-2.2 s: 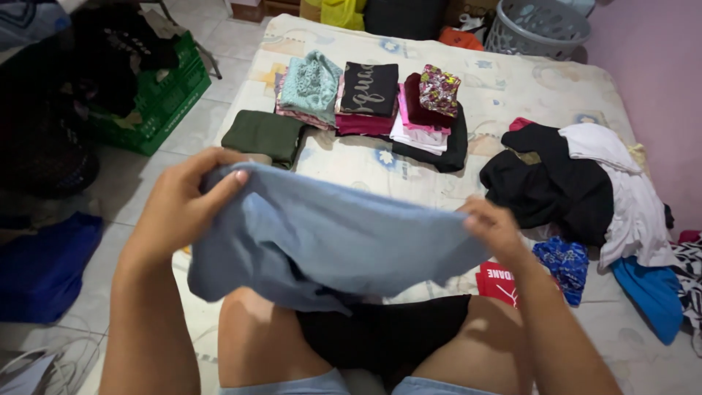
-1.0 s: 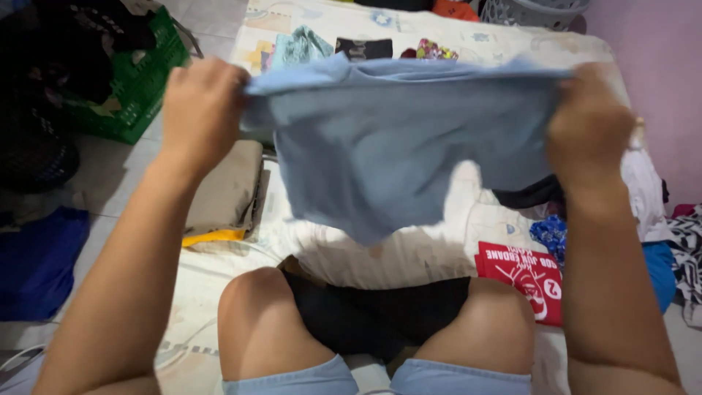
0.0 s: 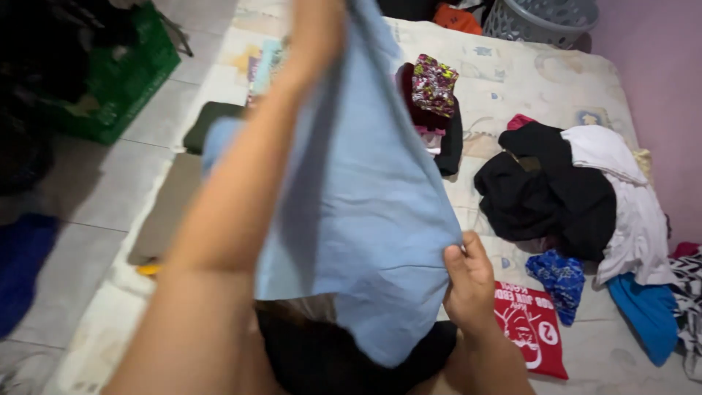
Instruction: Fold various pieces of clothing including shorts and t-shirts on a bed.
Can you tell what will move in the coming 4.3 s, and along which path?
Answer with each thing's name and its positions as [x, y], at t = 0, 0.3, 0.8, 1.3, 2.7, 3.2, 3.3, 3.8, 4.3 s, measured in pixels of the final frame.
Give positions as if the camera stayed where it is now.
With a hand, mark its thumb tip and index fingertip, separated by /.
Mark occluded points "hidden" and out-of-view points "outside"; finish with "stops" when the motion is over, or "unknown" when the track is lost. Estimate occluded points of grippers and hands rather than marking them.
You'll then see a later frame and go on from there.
light blue t-shirt: [356, 208] [341, 218] [343, 236] [340, 233] [338, 229] [343, 218] [342, 219] [337, 225] [340, 215]
red shirt with white print: [529, 327] [529, 327] [529, 327] [507, 304] hidden hidden hidden [568, 192] [568, 192]
left hand: [360, 23]/[359, 30] [422, 206]/[413, 170] [276, 315]/[279, 277] [247, 279]/[258, 276] [246, 270]/[243, 270] [249, 267]/[245, 265] [249, 261]/[248, 258] [225, 283]/[231, 279] [262, 229]/[264, 234]
right hand: [451, 248]/[441, 242] [463, 268]/[460, 270] [457, 279]/[454, 281] [457, 313]/[468, 314] unknown

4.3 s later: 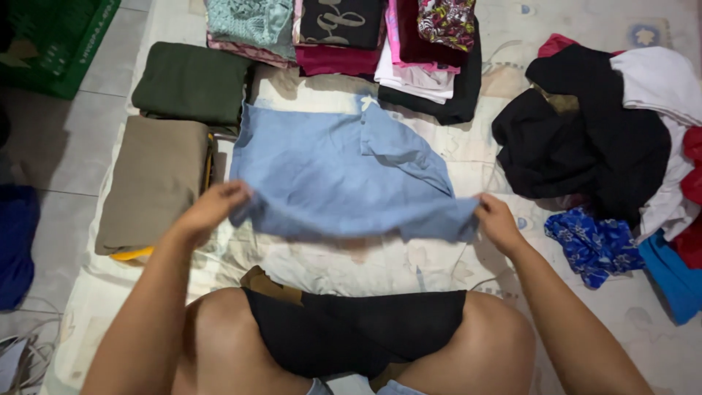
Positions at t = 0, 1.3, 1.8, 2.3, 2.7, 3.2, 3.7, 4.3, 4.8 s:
light blue t-shirt: [342, 178] [351, 180] [350, 186] [354, 184] [351, 183] [351, 184] [350, 185] [354, 189] [356, 191]
left hand: [249, 203]/[253, 207] [263, 224]/[245, 198] [257, 237]/[242, 210] [278, 234]/[250, 193] [260, 235]/[245, 191] [258, 207]/[248, 164] [289, 217]/[277, 178] [277, 189]/[254, 167] [267, 176]/[238, 152]
right hand: [472, 215]/[464, 213] [480, 206]/[485, 199] [473, 222]/[482, 211] [473, 227]/[483, 210] [469, 224]/[473, 208] [466, 206]/[469, 187] [451, 148]/[457, 143] [456, 168]/[455, 171] [447, 166]/[459, 142]

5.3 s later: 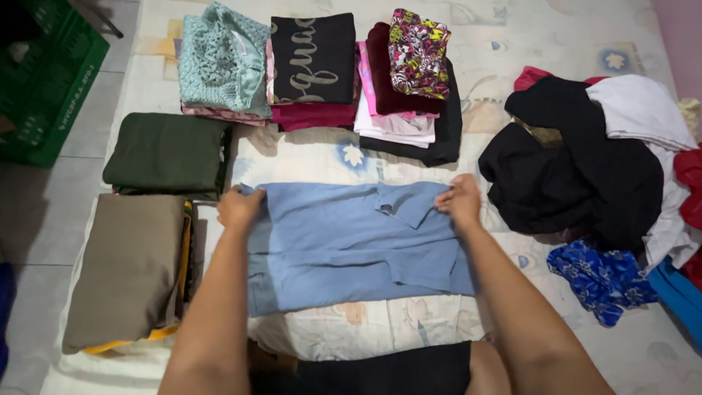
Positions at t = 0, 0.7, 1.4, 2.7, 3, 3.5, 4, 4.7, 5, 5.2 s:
light blue t-shirt: [353, 244] [341, 240] [349, 232] [353, 255] [356, 257] [351, 254] [356, 258] [348, 251] stops
left hand: [260, 188]/[242, 193] [279, 216]/[265, 194] [263, 170]/[255, 169] [260, 224]/[244, 220] [263, 221]/[247, 223] [256, 217]/[249, 219] [255, 214]/[244, 221] [249, 207]/[239, 209] [291, 222]/[276, 206] [290, 236]/[279, 213]
right hand: [454, 181]/[450, 181] [437, 190]/[436, 193] [446, 163]/[440, 162] [455, 221]/[461, 201] [457, 229]/[464, 203] [460, 215]/[464, 204] [458, 210]/[469, 201] [457, 204]/[467, 195] [417, 241]/[411, 223] [439, 241]/[441, 215]

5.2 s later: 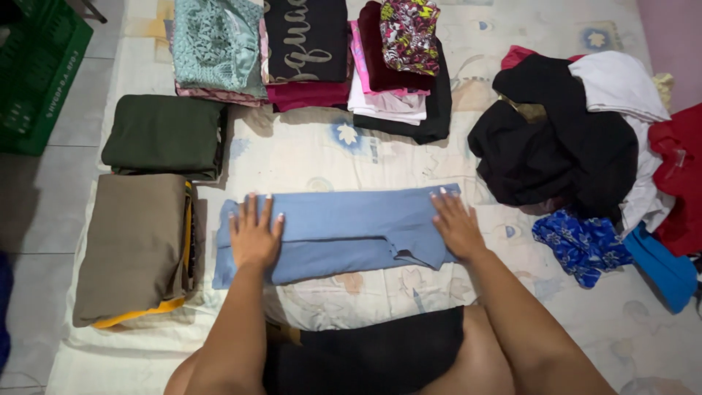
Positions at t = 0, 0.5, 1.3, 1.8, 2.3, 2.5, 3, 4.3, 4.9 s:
light blue t-shirt: [340, 234] [330, 238] [336, 243] [332, 240] [333, 240] [331, 240] [337, 237] [353, 242] [387, 238]
left hand: [284, 221]/[273, 198] [354, 248]/[360, 232] [389, 243]/[388, 237] [392, 227]/[381, 211] [383, 220]/[368, 211] [388, 235]/[375, 216] [388, 247]/[377, 216] [272, 246]/[245, 227] [355, 252]/[334, 214]
right hand: [431, 221]/[432, 197] [430, 232]/[427, 219] [440, 250]/[436, 239] [425, 218]/[429, 198] [420, 210]/[425, 199] [420, 210]/[427, 196] [396, 237]/[395, 211] [293, 264]/[293, 231] [375, 221]/[345, 222]

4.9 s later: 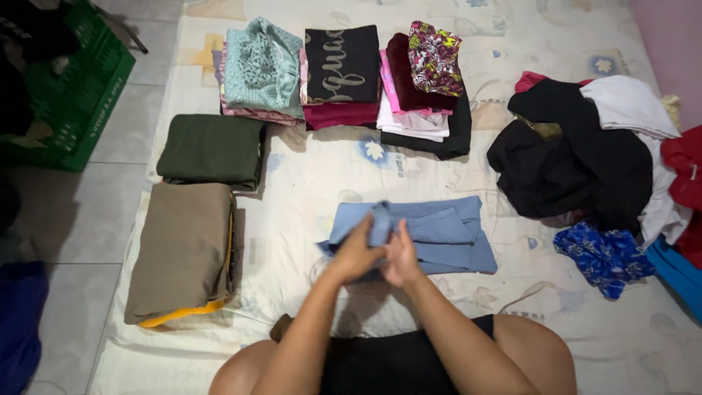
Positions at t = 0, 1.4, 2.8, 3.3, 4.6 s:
left hand: [386, 249]/[365, 214] [353, 223]/[342, 231] [369, 230]/[356, 212] [365, 229]/[352, 212] [363, 229]/[354, 212]
right hand: [403, 221]/[374, 223] [402, 253]/[397, 242] [398, 207]/[408, 196] [402, 204]/[407, 198] [379, 226]/[387, 218]

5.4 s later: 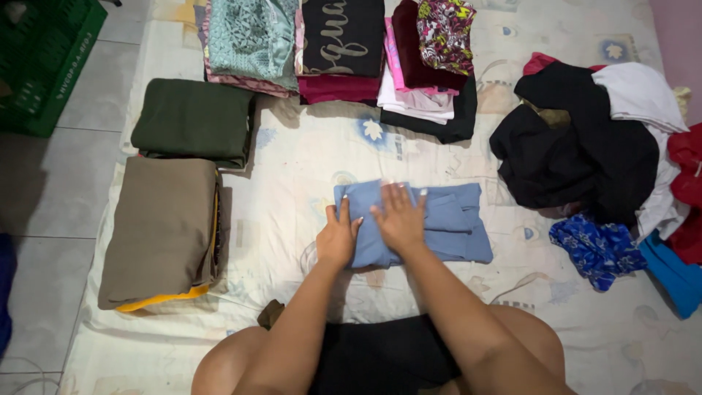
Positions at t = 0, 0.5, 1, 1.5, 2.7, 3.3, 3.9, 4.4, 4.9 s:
light blue t-shirt: [411, 224] [412, 226] [414, 223] [446, 228] [455, 231] [448, 228] [465, 235] [444, 258] [407, 289]
left hand: [360, 221]/[345, 199] [353, 251]/[351, 202] [361, 240]/[331, 222] [448, 259]/[435, 221] [443, 225]/[417, 208] [442, 223]/[424, 199] [460, 239]/[437, 225] [495, 322]/[476, 255] [373, 293]/[368, 264]
right hand: [372, 210]/[383, 184] [369, 264]/[364, 233] [378, 258]/[380, 233] [447, 212]/[431, 202] [489, 218]/[499, 204] [450, 223]/[457, 198] [454, 231]/[462, 219] [489, 249]/[473, 248] [459, 281]/[420, 269]

